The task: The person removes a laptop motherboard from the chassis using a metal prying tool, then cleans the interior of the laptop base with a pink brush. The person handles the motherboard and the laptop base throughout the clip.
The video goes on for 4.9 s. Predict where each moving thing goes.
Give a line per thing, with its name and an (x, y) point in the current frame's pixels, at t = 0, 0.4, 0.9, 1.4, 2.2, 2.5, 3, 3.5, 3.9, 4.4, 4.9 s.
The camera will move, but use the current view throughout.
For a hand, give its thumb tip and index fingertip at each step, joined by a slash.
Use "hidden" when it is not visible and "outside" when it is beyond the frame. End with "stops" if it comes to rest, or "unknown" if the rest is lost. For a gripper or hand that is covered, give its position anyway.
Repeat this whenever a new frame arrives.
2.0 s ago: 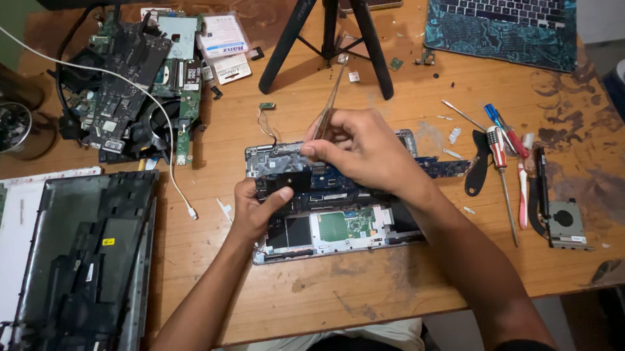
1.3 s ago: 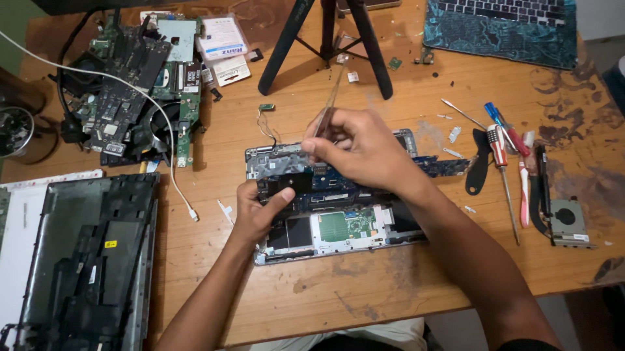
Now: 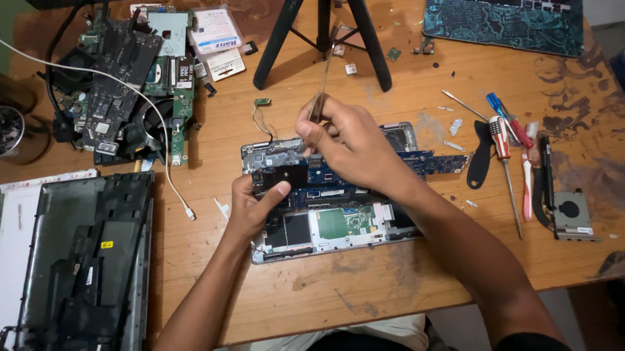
blue laptop motherboard: (334, 180) (346, 194) (336, 179) (324, 179) (336, 172) (336, 171) (337, 179) stops
metal tweezers: (320, 98) (350, 62) (307, 122) (293, 145) (317, 96) (339, 74) (323, 100) (322, 98) (316, 98) stops
left hand: (286, 186)/(293, 179) (297, 193)/(299, 190) (281, 185)/(288, 177) (280, 181)/(286, 178) (281, 181)/(286, 172) (279, 181)/(285, 172) (283, 188)/(288, 182) stops
right hand: (300, 124)/(304, 128) (328, 84)/(323, 92) (314, 136)/(321, 133) (316, 145)/(316, 139) (320, 114)/(312, 113) (324, 106)/(311, 91) (310, 123)/(307, 117) (308, 126)/(302, 120) (303, 135)/(298, 126) (300, 139)/(297, 129) (301, 138)/(299, 132)

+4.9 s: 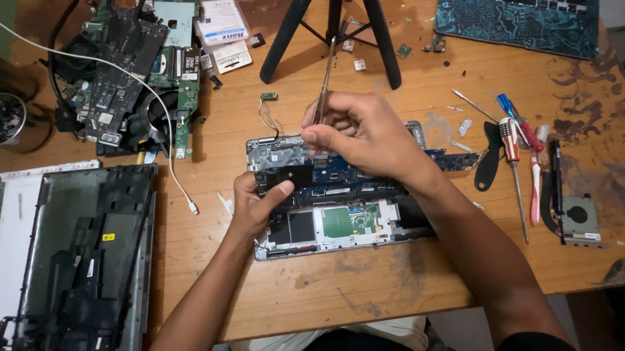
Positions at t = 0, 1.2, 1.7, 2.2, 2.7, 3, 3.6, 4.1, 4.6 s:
blue laptop motherboard: (342, 177) (343, 178) (342, 177) (343, 171) (332, 172) (328, 172) (323, 172) (320, 174) (318, 174)
metal tweezers: (323, 93) (322, 93) (327, 88) (359, 59) (320, 131) (320, 141) (311, 166) (307, 166) (308, 175)
left hand: (289, 186)/(295, 179) (291, 185)/(297, 173) (292, 184)/(297, 180) (288, 181)/(292, 174) (282, 176)/(289, 169) (282, 177)/(287, 169) (283, 177)/(286, 174) stops
right hand: (309, 134)/(307, 127) (309, 128)/(304, 119) (312, 120)/(313, 120) (341, 82)/(336, 84) (323, 135)/(317, 129) (314, 147)/(311, 136) (314, 144)/(316, 138) (312, 141)/(313, 136) (303, 144)/(310, 139)

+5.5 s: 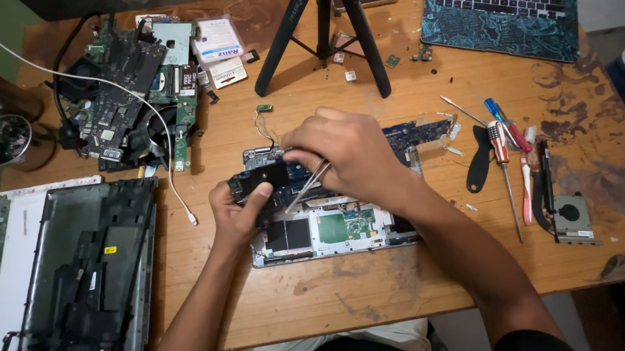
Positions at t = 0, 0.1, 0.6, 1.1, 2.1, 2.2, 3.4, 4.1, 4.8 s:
metal tweezers: (308, 185) (308, 187) (308, 186) (311, 176) (325, 190) (322, 200) (320, 198) (329, 179) (327, 176)
right hand: (285, 160)/(288, 147) (286, 166)/(287, 147) (285, 162)/(289, 146) (292, 156)/(295, 146) (293, 170)/(301, 154) (290, 172)/(301, 156) (287, 168)/(294, 152) (293, 162)/(297, 147) (295, 152)/(301, 147)

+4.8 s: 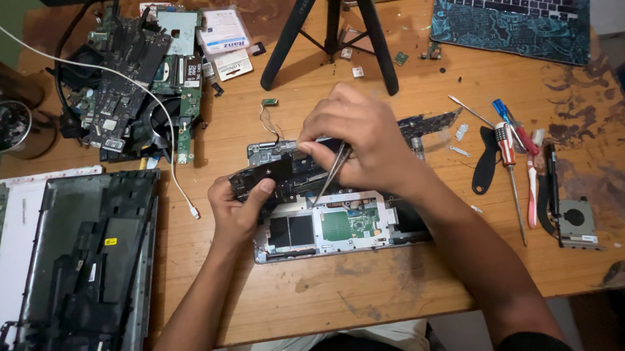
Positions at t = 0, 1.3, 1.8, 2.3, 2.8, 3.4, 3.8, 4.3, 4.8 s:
blue laptop motherboard: (311, 174) (317, 173) (308, 176) (270, 125) (280, 129) (272, 126) (269, 124) (331, 155) (342, 141)
metal tweezers: (332, 174) (347, 189) (346, 196) (548, 115) hidden hidden hidden (546, 180) (546, 180)
screwdriver with stars-and-stripes handle: (508, 153) (508, 153) (508, 153) (508, 153) (508, 153) (522, 142) (512, 131) (515, 144) (515, 144)
black plastic scraper: (485, 160) (485, 160) (485, 160) (485, 160) (485, 160) (485, 160) (491, 141) (494, 160) (494, 160)
left hand: (269, 182)/(275, 179) (273, 183)/(277, 181) (266, 182)/(269, 180) (208, 160)/(201, 132) (217, 161)/(227, 143) (210, 161)/(214, 138) (206, 160)/(212, 140) (256, 167)/(267, 160) (253, 171)/(263, 151)
right hand: (301, 149)/(307, 144) (338, 157)/(306, 150) (318, 155)/(289, 142) (523, 123)/(526, 116) (535, 156)/(550, 151) (505, 165)/(515, 157) (488, 174)/(496, 152) (385, 161)/(381, 145) (397, 149)/(387, 146)

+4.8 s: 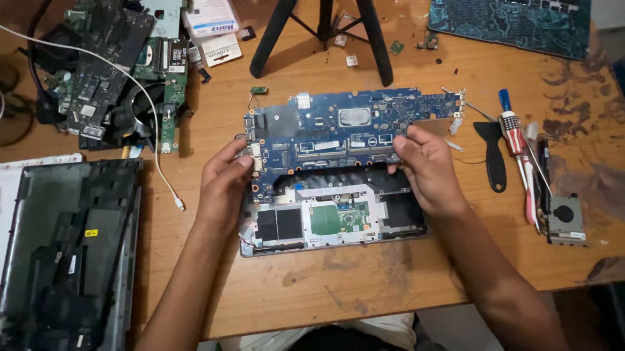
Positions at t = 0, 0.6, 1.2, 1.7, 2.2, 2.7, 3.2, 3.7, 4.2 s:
blue laptop motherboard: (342, 130) (342, 129) (342, 127) (337, 135) (329, 142) (336, 132) (354, 124) (346, 164) (346, 160)
left hand: (248, 159)/(258, 137) (253, 162)/(259, 137) (254, 161)/(259, 134) (300, 173)/(229, 128) (301, 177)/(218, 127) (259, 154)/(244, 122) (229, 140)/(253, 139) (252, 161)/(236, 118) (248, 159)/(240, 122)
right hand: (398, 139)/(388, 136) (397, 139)/(390, 137) (385, 152)/(389, 126) (371, 167)/(383, 140) (362, 175)/(370, 149) (377, 163)/(382, 136) (396, 149)/(402, 127) (397, 160)/(407, 121) (389, 167)/(391, 141)

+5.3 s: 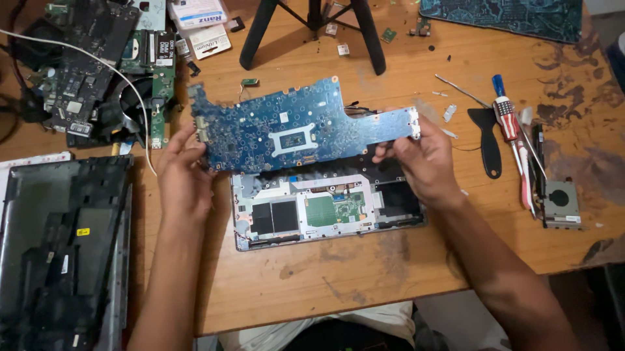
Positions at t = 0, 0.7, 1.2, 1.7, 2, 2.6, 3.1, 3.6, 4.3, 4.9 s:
blue laptop motherboard: (293, 130) (295, 126) (330, 130) (351, 124) (320, 140) (314, 187) (320, 202) (327, 187) (329, 169) (283, 183)
left hand: (200, 145)/(197, 121) (192, 131)/(227, 142) (204, 183)/(235, 143) (193, 176)/(191, 157) (230, 219)/(240, 217) (287, 291)/(297, 289) (302, 307)/(311, 301) (313, 274)/(339, 250) (267, 203)/(304, 166) (243, 195)/(242, 203)
right hand: (398, 140)/(386, 116) (358, 126)/(374, 105) (434, 85)/(450, 85) (551, 64)/(530, 50) (427, 25)/(424, 16) (320, 79)/(330, 88) (313, 96)/(308, 62) (344, 68)/(335, 47) (360, 61)/(357, 49) (347, 83)/(318, 78)

